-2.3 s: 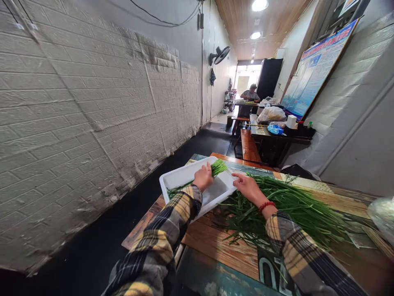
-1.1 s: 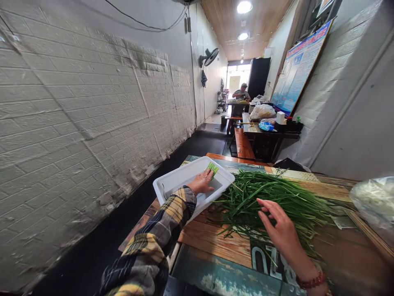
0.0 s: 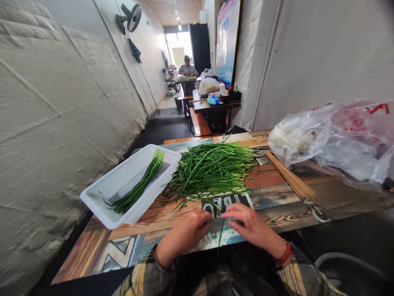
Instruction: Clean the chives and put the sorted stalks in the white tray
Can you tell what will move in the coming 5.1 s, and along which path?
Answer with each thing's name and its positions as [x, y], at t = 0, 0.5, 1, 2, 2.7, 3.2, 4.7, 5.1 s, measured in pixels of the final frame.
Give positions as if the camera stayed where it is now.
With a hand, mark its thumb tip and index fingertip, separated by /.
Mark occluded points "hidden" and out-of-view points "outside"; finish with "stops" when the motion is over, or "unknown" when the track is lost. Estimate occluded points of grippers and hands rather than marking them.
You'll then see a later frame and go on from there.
bamboo skewer: hidden hidden hidden hidden hidden [291, 177] [342, 195] [298, 218]
single chive stalk: hidden hidden hidden [232, 208] [229, 189] [230, 191] [225, 190] [224, 190]
left hand: [210, 225]/[213, 227] [203, 206]/[207, 204] [211, 197]/[211, 201] [230, 208]/[233, 212] [231, 190]/[233, 191] [230, 192]/[233, 194] [227, 190]/[230, 190] [225, 189]/[229, 191]
right hand: [229, 223]/[221, 220] [242, 201]/[234, 196] [290, 179]/[287, 173] [272, 184]/[265, 179] [300, 193]/[302, 196] [308, 199]/[310, 201] outside unknown

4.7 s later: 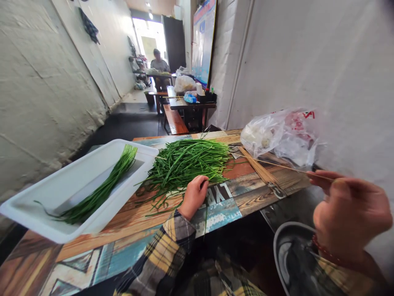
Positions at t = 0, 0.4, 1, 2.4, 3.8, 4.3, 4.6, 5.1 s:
bamboo skewer: [294, 169] [267, 194] [238, 220] [234, 214] [235, 215] [234, 215] [234, 216] [234, 219]
single chive stalk: [206, 183] [205, 183] [209, 185] [212, 187] stops
left hand: [208, 182]/[211, 182] [206, 182]/[209, 184] [211, 184]/[214, 185] [215, 186]/[216, 188] [215, 186]/[217, 188] [216, 186]/[216, 190] [216, 188]/[217, 192] [213, 186]/[215, 188]

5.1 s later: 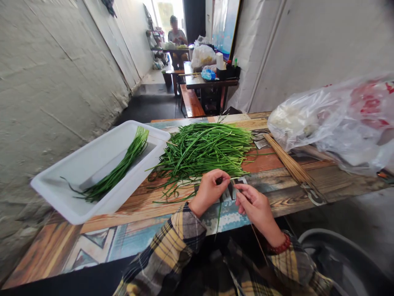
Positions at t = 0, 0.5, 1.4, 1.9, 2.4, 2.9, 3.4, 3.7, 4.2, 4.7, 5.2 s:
bamboo skewer: [251, 222] [255, 224] [262, 224] stops
single chive stalk: [228, 180] [232, 184] [233, 187] [240, 185] [239, 186] [236, 189] stops
single chive stalk: hidden hidden hidden hidden [237, 167] [235, 177] [238, 178] stops
left hand: [228, 180]/[230, 183] [232, 184]/[234, 189] [229, 177]/[231, 175] [234, 170]/[234, 171] [235, 170]/[237, 169] [237, 177]/[239, 180] [240, 179]/[242, 180] [239, 178]/[242, 180] [239, 179]/[243, 180] [240, 181]/[243, 183] [241, 182]/[243, 185]
right hand: [237, 192]/[233, 189] [238, 189]/[235, 189] [244, 189]/[242, 186] [248, 188]/[246, 184] [248, 187]/[247, 183] [248, 190]/[244, 183] [247, 190]/[243, 180] [247, 190]/[243, 181] [246, 190]/[242, 181] [246, 190]/[243, 181] [248, 191]/[247, 176]

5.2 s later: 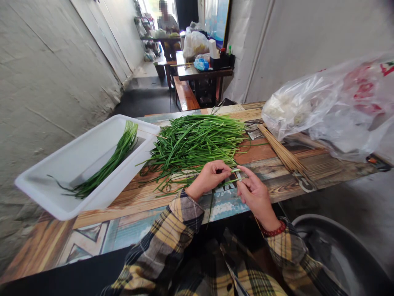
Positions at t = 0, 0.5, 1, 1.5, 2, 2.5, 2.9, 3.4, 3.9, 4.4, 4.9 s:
single chive stalk: [227, 182] [227, 182] [230, 182] [231, 181] [235, 179] [232, 175] [234, 178] [231, 179] [221, 185] [226, 187] [225, 182]
left hand: [231, 173]/[233, 176] [234, 175]/[233, 179] [234, 176]/[233, 181] [233, 175]/[234, 178] [236, 177]/[239, 179] [234, 175]/[237, 175] [235, 178]/[238, 180] [236, 180]/[237, 184] [221, 162]/[224, 163] [231, 171]/[231, 173] [228, 169]/[231, 168]
right hand: [238, 182]/[238, 167] [237, 181]/[238, 171] [238, 181]/[239, 172] [238, 180]/[239, 173] [239, 179]/[240, 175] [240, 179]/[240, 170] [239, 179]/[239, 174] [239, 177]/[238, 178] [236, 180]/[236, 183] [236, 184]/[238, 187] [237, 177]/[235, 177]

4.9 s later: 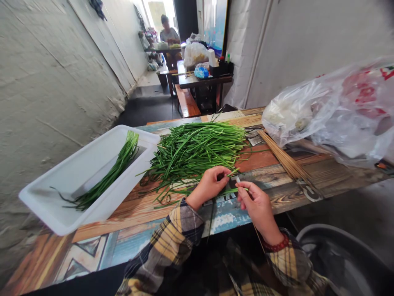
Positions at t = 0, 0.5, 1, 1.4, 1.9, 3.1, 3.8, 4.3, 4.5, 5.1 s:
single chive stalk: [227, 192] [228, 187] [229, 188] [228, 189] [228, 189] [230, 188] [234, 188] [228, 189] stops
left hand: [229, 178]/[232, 177] [230, 178]/[234, 178] [231, 176]/[234, 177] [230, 176]/[232, 178] [230, 176]/[233, 177] [231, 178]/[233, 180] [232, 182]/[241, 186] [226, 184]/[231, 184] [225, 183]/[229, 184] [228, 176]/[228, 183]
right hand: [239, 187]/[237, 186] [238, 184]/[233, 178] [238, 183]/[234, 178] [237, 185]/[232, 178] [237, 185]/[232, 178] [237, 184]/[237, 175] [239, 182]/[241, 181] stops

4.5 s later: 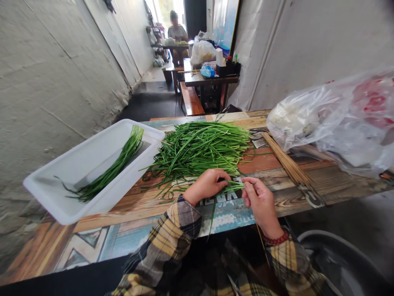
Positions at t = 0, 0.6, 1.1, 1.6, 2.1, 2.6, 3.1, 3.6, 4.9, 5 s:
single chive stalk: [230, 189] [229, 190] [229, 190] [233, 190] [233, 190] [233, 190] [233, 190] [236, 189] [234, 180] [233, 177]
single chive stalk: hidden hidden [229, 175] [238, 178] [237, 176] [237, 176] [237, 176] [239, 181] hidden hidden
left hand: [227, 183]/[231, 184] [231, 176]/[231, 183] [229, 175]/[230, 178] [235, 177]/[238, 179] [235, 176]/[236, 180] [235, 177]/[237, 178] [235, 177]/[238, 180] [238, 182]/[241, 186] [236, 183]/[237, 183] [234, 180]/[235, 179]

